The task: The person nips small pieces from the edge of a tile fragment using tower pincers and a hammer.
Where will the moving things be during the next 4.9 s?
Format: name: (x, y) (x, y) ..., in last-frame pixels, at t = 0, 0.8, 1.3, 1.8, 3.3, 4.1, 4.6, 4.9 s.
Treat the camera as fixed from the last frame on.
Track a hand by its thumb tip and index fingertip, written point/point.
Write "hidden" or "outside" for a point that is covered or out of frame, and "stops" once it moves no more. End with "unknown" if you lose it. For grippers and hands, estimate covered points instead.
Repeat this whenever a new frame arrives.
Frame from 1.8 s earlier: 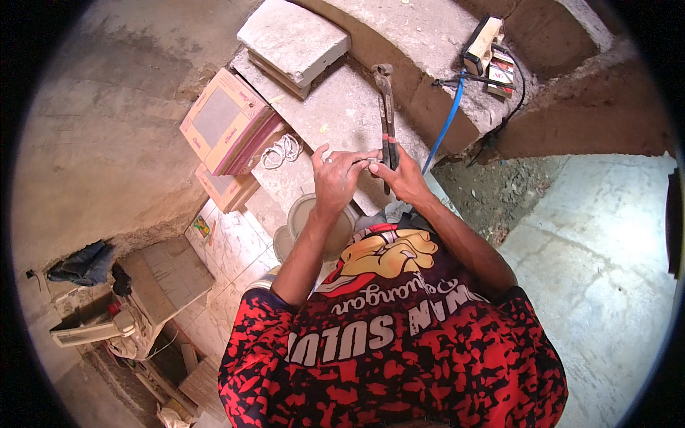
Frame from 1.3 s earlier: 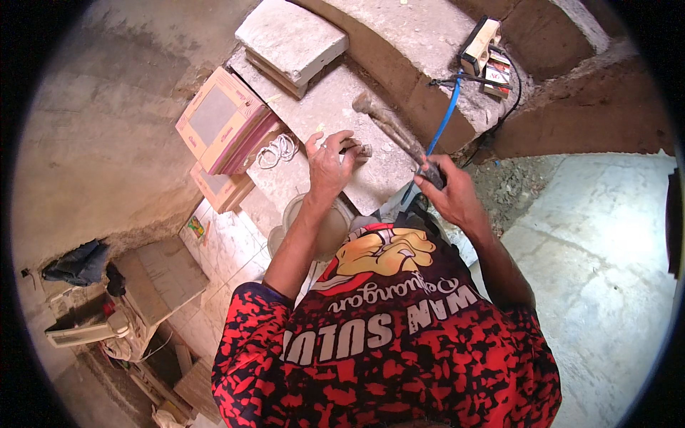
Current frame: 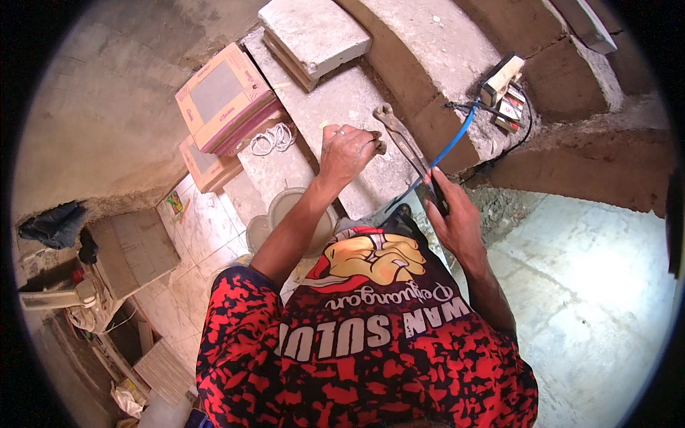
metal hammer with black grip: (412, 156) (399, 146) (405, 152) (404, 128) (404, 151) (585, 195) (597, 213) (444, 139)
small metal pincers: (371, 142) (367, 142) (367, 144) (365, 142) (379, 148) (370, 152) (379, 154) (380, 159)
left hand: (373, 145)/(370, 143) (369, 147)/(368, 143) (361, 156)/(359, 141) (365, 152)/(362, 145) (384, 155)/(376, 149) (371, 167)/(364, 150) (378, 166)/(373, 150) (380, 167)/(382, 154)
right hand: (430, 203)/(437, 170) (422, 195)/(422, 162) (426, 195)/(433, 163) (428, 183)/(432, 148) (429, 194)/(429, 162) (475, 196)/(505, 166) (493, 186)/(515, 167) (449, 189)/(457, 164)

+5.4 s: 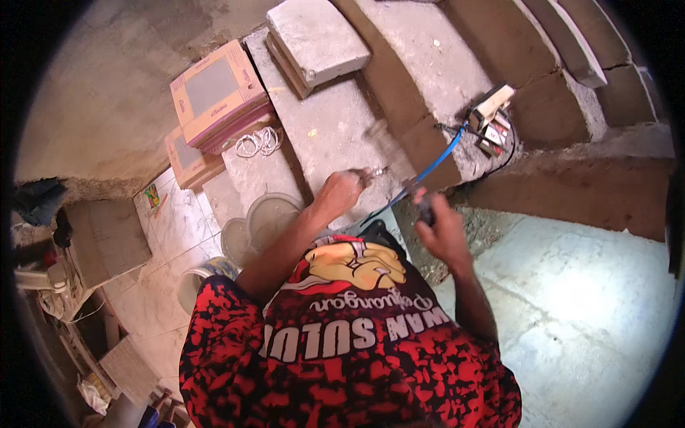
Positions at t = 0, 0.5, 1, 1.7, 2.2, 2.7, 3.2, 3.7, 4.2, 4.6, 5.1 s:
metal hammer with black grip: (400, 169) (453, 179) (511, 163) (503, 237) (558, 262) (502, 239) (421, 187) (407, 184) (386, 194) (478, 208) (408, 178)
left hand: (369, 183)/(369, 169) (362, 196)/(362, 181) (359, 186)/(356, 172) (362, 187)/(359, 174) (357, 194)/(358, 178) (352, 191)/(354, 178) (354, 196)/(358, 181) (354, 198)/(359, 185) (353, 196)/(360, 183) (351, 189)/(356, 175) (346, 187)/(350, 173)
right hand: (423, 224)/(428, 203) (439, 212)/(451, 194) (462, 214)/(475, 201) (443, 220)/(453, 213) (496, 224)/(506, 222) (455, 228)/(467, 225) (423, 224)/(428, 213) (413, 227)/(414, 215) (411, 229)/(418, 224) (438, 227)/(445, 218) (430, 218)/(430, 203)

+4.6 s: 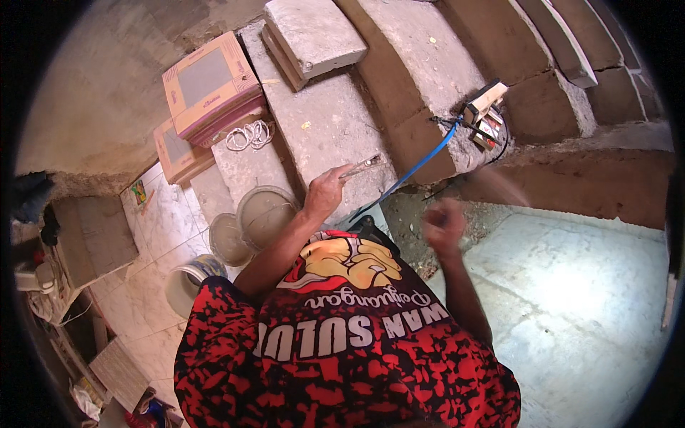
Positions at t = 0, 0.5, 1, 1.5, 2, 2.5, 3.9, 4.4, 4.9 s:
metal hammer with black grip: (471, 195) (401, 168) (384, 177) (389, 172) (385, 185) (361, 184) (562, 186) (560, 222) (567, 219)
small metal pincers: (361, 167) (357, 165) (354, 172) (359, 173) (349, 175) (330, 176) (321, 172) (329, 177) (324, 173)
left hand: (343, 181)/(349, 166) (338, 178)/(342, 164) (340, 186)/(345, 173) (336, 185)/(343, 172) (336, 197)/(333, 185) (329, 193)/(320, 189) (318, 187)/(308, 182) (322, 192)/(315, 183) (323, 187)/(313, 184)
right hand: (432, 215)/(440, 205) (423, 207)/(423, 192) (409, 220)/(407, 208) (399, 221)/(405, 207) (386, 224)/(386, 219) (373, 220)/(375, 208) (492, 200)/(478, 158) (467, 216)/(448, 180) (452, 208)/(436, 195)

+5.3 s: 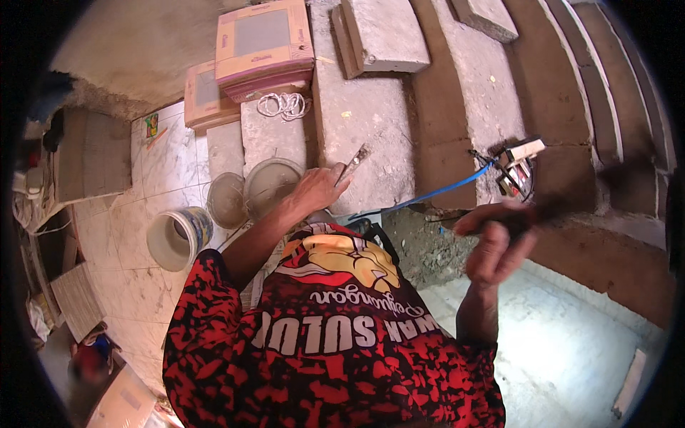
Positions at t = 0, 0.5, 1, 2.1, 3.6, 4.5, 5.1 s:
metal hammer with black grip: (562, 201) (524, 180) (561, 225) (535, 251) (579, 280) (591, 240) (590, 270)
small metal pincers: (353, 164) (364, 182) (358, 172) (362, 169) (357, 162) (354, 167) (366, 170)
left hand: (348, 178)/(339, 173) (350, 197)/(347, 185) (351, 187)/(344, 175) (354, 183)/(349, 166) (350, 175)/(345, 163) (351, 181)/(343, 171) (360, 184)/(357, 168)
right hand: (494, 226)/(498, 202) (474, 219)/(483, 190) (489, 240)/(492, 214) (477, 251)/(477, 218) (515, 273)/(493, 229) (497, 231)/(491, 206) (510, 254)/(499, 220)

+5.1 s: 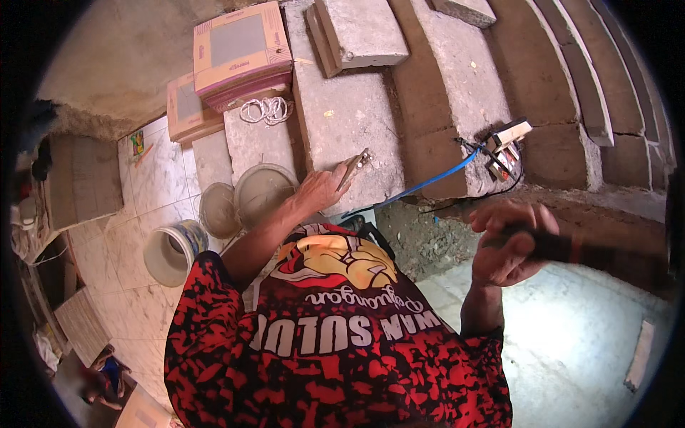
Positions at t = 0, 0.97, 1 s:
metal hammer with black grip: (589, 251) (518, 283) (478, 228)
small metal pincers: (354, 168) (365, 177) (366, 177)
right hand: (506, 241)/(493, 208) (440, 240)/(442, 222) (425, 234)/(428, 218)

